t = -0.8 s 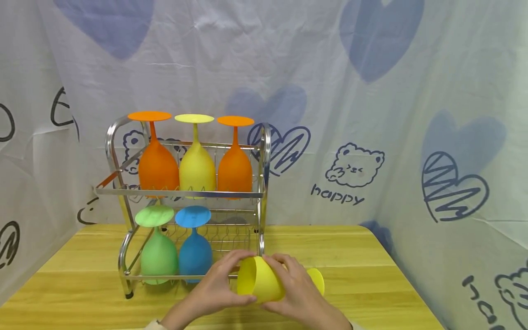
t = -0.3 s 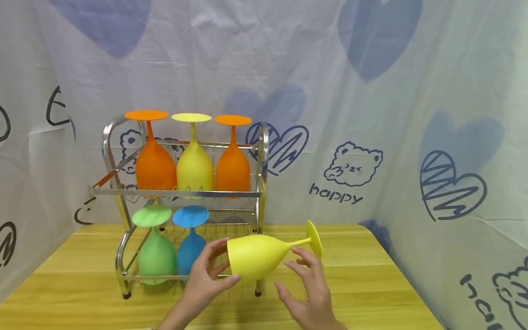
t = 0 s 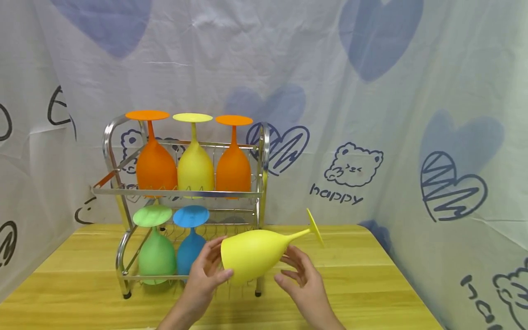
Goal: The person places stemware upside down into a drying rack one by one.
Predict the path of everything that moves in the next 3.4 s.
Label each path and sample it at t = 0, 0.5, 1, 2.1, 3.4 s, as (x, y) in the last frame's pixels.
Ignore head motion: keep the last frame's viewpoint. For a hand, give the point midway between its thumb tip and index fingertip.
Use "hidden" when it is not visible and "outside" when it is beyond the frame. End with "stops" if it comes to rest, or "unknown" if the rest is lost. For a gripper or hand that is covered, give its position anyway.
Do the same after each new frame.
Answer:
yellow plastic goblet: (260, 252) (264, 254) (265, 255) (248, 247) (230, 243)
left hand: (232, 247) (234, 247) (220, 254) (121, 241) (126, 240)
right hand: (278, 251) (269, 249) (267, 251) (247, 240) (232, 236)

